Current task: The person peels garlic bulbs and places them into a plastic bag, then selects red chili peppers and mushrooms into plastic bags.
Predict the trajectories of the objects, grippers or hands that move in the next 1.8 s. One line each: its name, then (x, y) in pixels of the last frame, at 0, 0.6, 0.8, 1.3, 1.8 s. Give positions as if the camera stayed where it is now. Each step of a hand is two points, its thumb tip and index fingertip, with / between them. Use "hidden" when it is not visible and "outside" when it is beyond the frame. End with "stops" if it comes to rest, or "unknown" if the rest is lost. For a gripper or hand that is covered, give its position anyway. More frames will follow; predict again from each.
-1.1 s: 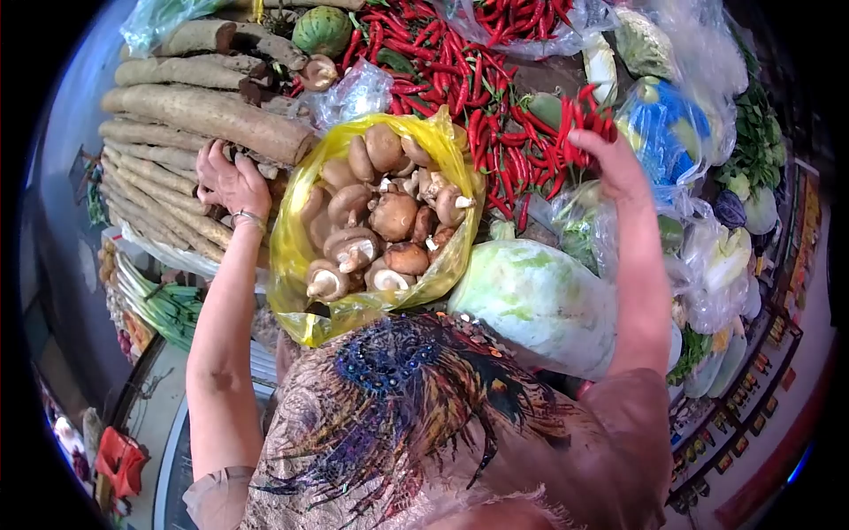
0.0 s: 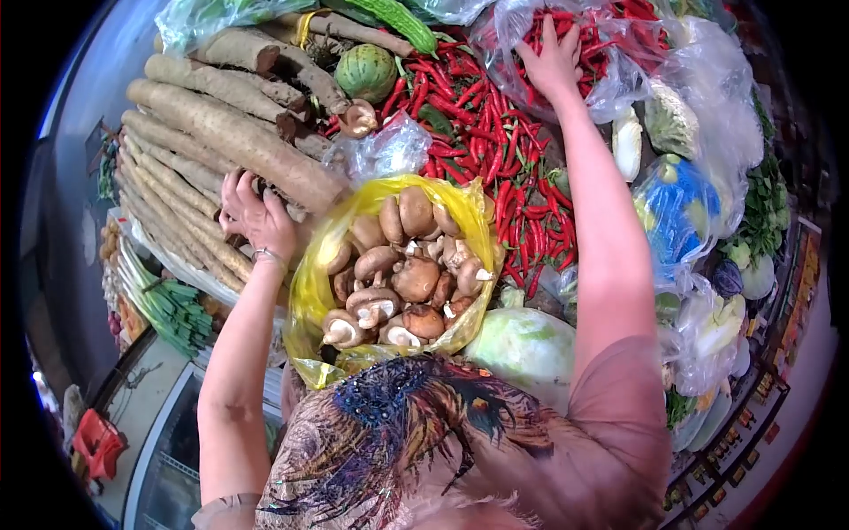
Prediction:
right hand: (512, 44)/(549, 15) (578, 81)/(575, 71) (574, 209)/(577, 203) (566, 250)/(577, 231) (552, 250)/(565, 221)

